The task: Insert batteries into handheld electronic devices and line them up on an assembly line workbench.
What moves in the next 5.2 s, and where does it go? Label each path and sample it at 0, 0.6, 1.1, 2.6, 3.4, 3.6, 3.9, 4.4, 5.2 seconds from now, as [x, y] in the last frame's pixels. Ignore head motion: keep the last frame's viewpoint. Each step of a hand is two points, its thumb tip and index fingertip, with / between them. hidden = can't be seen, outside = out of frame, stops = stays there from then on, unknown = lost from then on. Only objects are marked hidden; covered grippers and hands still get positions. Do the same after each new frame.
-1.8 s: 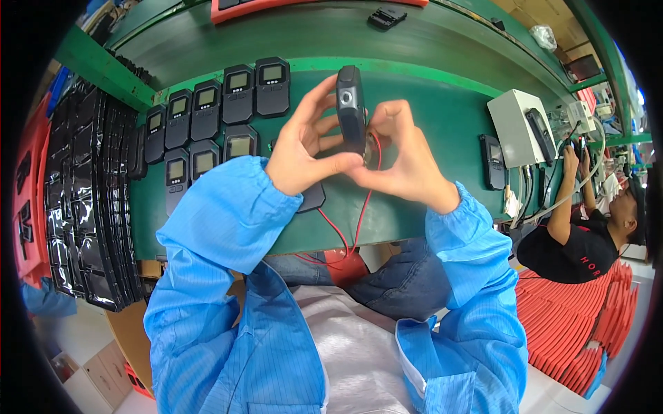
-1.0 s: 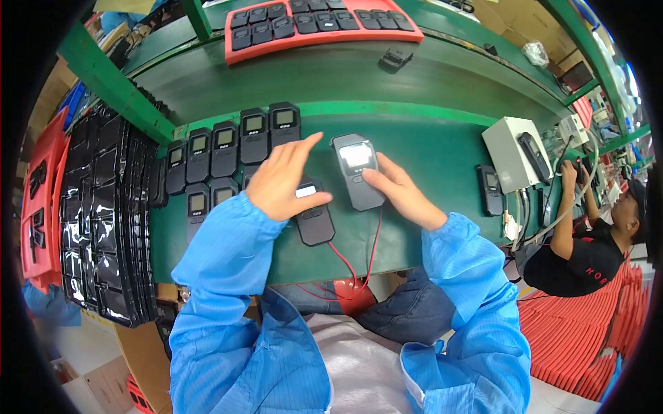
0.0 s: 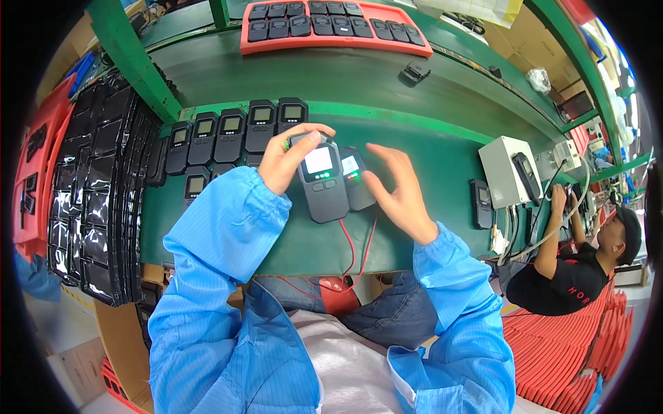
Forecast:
black handheld device with screen: [322, 178] [350, 190] [361, 200] [470, 97] stops
black handheld device with screen: [292, 118] [292, 118] [292, 118] [292, 118] [298, 140] [307, 134] [321, 142] [334, 149] [343, 161]
yellow and green wired battery pair: hidden hidden hidden [318, 203] [376, 155] [373, 150] [359, 156] [344, 167] [352, 187]
left hand: [319, 141]/[331, 137] [325, 156]/[338, 146] [322, 176]/[342, 163] [307, 161]/[309, 127] [302, 151]/[307, 137] [294, 138]/[299, 118] [309, 145]/[302, 107] [344, 185]/[317, 107] [348, 200]/[331, 120]
right hand: [362, 179]/[369, 140] [336, 204]/[339, 209] [329, 240]/[324, 222] [326, 223]/[323, 198] [365, 170]/[365, 150] [384, 154]/[370, 142] [376, 159]/[356, 148] [355, 174]/[347, 158] [336, 211]/[359, 175]

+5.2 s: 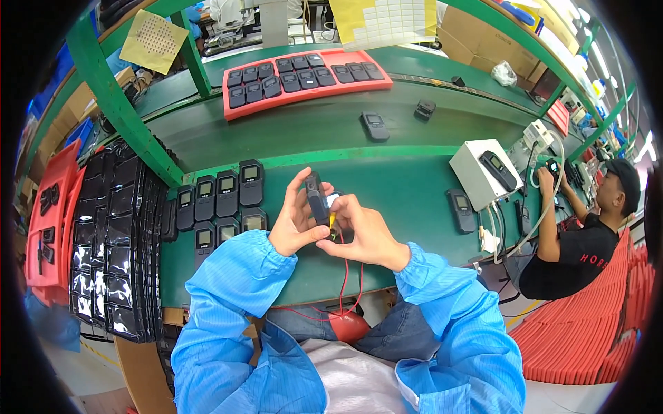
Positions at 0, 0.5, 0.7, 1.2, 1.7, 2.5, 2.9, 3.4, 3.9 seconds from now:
black handheld device with screen: [317, 201] [320, 209] [318, 205] [331, 208] [331, 210] [322, 214] [309, 233] stops
left hand: [329, 232]/[306, 168] [330, 233]/[304, 170] [320, 216]/[299, 168] [318, 213]/[308, 175] [318, 213]/[308, 178] [311, 213]/[310, 188] [307, 206]/[310, 194] [304, 209]/[304, 202] [308, 208]/[309, 202]
right hand: [323, 244]/[336, 210] [329, 241]/[331, 201] [332, 233]/[331, 193] [348, 219]/[340, 191] [348, 220]/[339, 193] [342, 230]/[333, 193] [337, 222]/[340, 177] [331, 240]/[323, 203] [333, 240]/[323, 203]

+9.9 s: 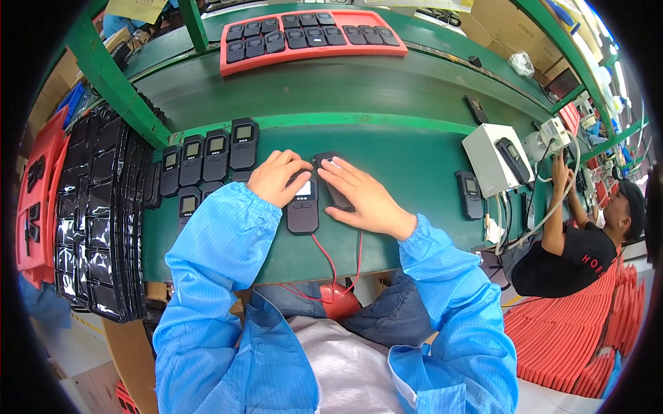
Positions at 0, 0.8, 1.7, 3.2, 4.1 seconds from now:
black handheld device with screen: [333, 182] [333, 182] [344, 174] [337, 174] hidden

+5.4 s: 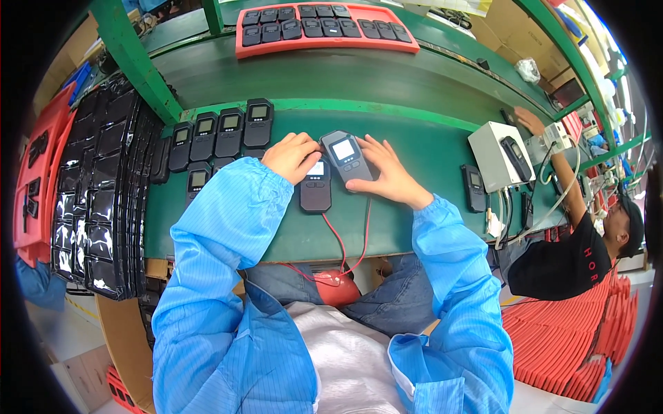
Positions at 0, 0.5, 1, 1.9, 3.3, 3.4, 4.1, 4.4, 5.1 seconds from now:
black handheld device with screen: [347, 160] [348, 160] [347, 158] [346, 159] [340, 171] [343, 165] [388, 72] stops
black handheld device with screen: [256, 156] [256, 156] [256, 156] [256, 156] [256, 156] [256, 156] [256, 156] [266, 177] [286, 154]
green wired battery pair: hidden hidden hidden hidden hidden hidden [347, 184] [347, 184] [353, 161]
left hand: [316, 157]/[318, 151] [317, 157]/[318, 152] [315, 157]/[317, 152] [316, 158]/[319, 152] [326, 150]/[325, 160] [326, 149]/[324, 160] [274, 160]/[257, 148] [280, 178]/[263, 151] [286, 162]/[283, 124]
right hand: [350, 188]/[353, 154] [349, 188]/[355, 155] [350, 189]/[354, 155] [350, 188]/[353, 151] [350, 170]/[353, 170] [353, 168]/[354, 161] [401, 138]/[394, 136] [364, 186]/[365, 171] [359, 168]/[348, 156]

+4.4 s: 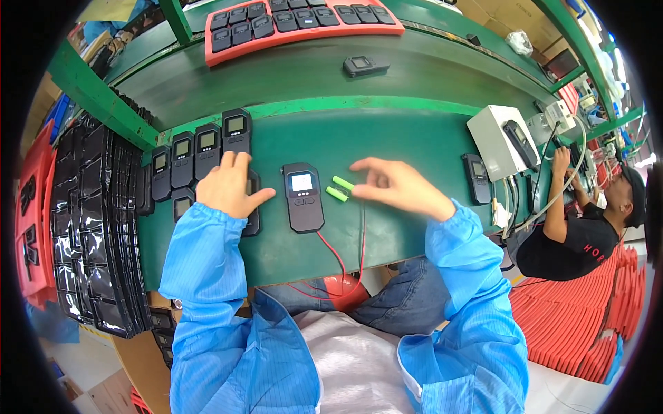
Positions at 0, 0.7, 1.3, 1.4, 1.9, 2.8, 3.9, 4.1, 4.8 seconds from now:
black handheld device with screen: [248, 204] [260, 186] [315, 194] [319, 200] [326, 186] [377, 142] [359, 151] [359, 151] [348, 163]
green wired battery pair: [340, 189] [343, 167] [335, 183] [333, 189] hidden hidden hidden hidden hidden
left hand: [267, 192]/[246, 166] [269, 179]/[261, 137] [320, 193]/[314, 147] [324, 199]/[319, 155] [334, 200]/[293, 129] [309, 189]/[316, 167] [307, 189]/[317, 166] [307, 188]/[317, 166] [303, 230]/[306, 156]
right hand: [358, 191]/[358, 174] [350, 177]/[337, 161] [342, 205]/[343, 180] [340, 211]/[343, 182] [328, 222]/[349, 192] [377, 139]/[363, 157] [359, 155]/[353, 163] [358, 156]/[353, 163] [358, 163]/[360, 146]

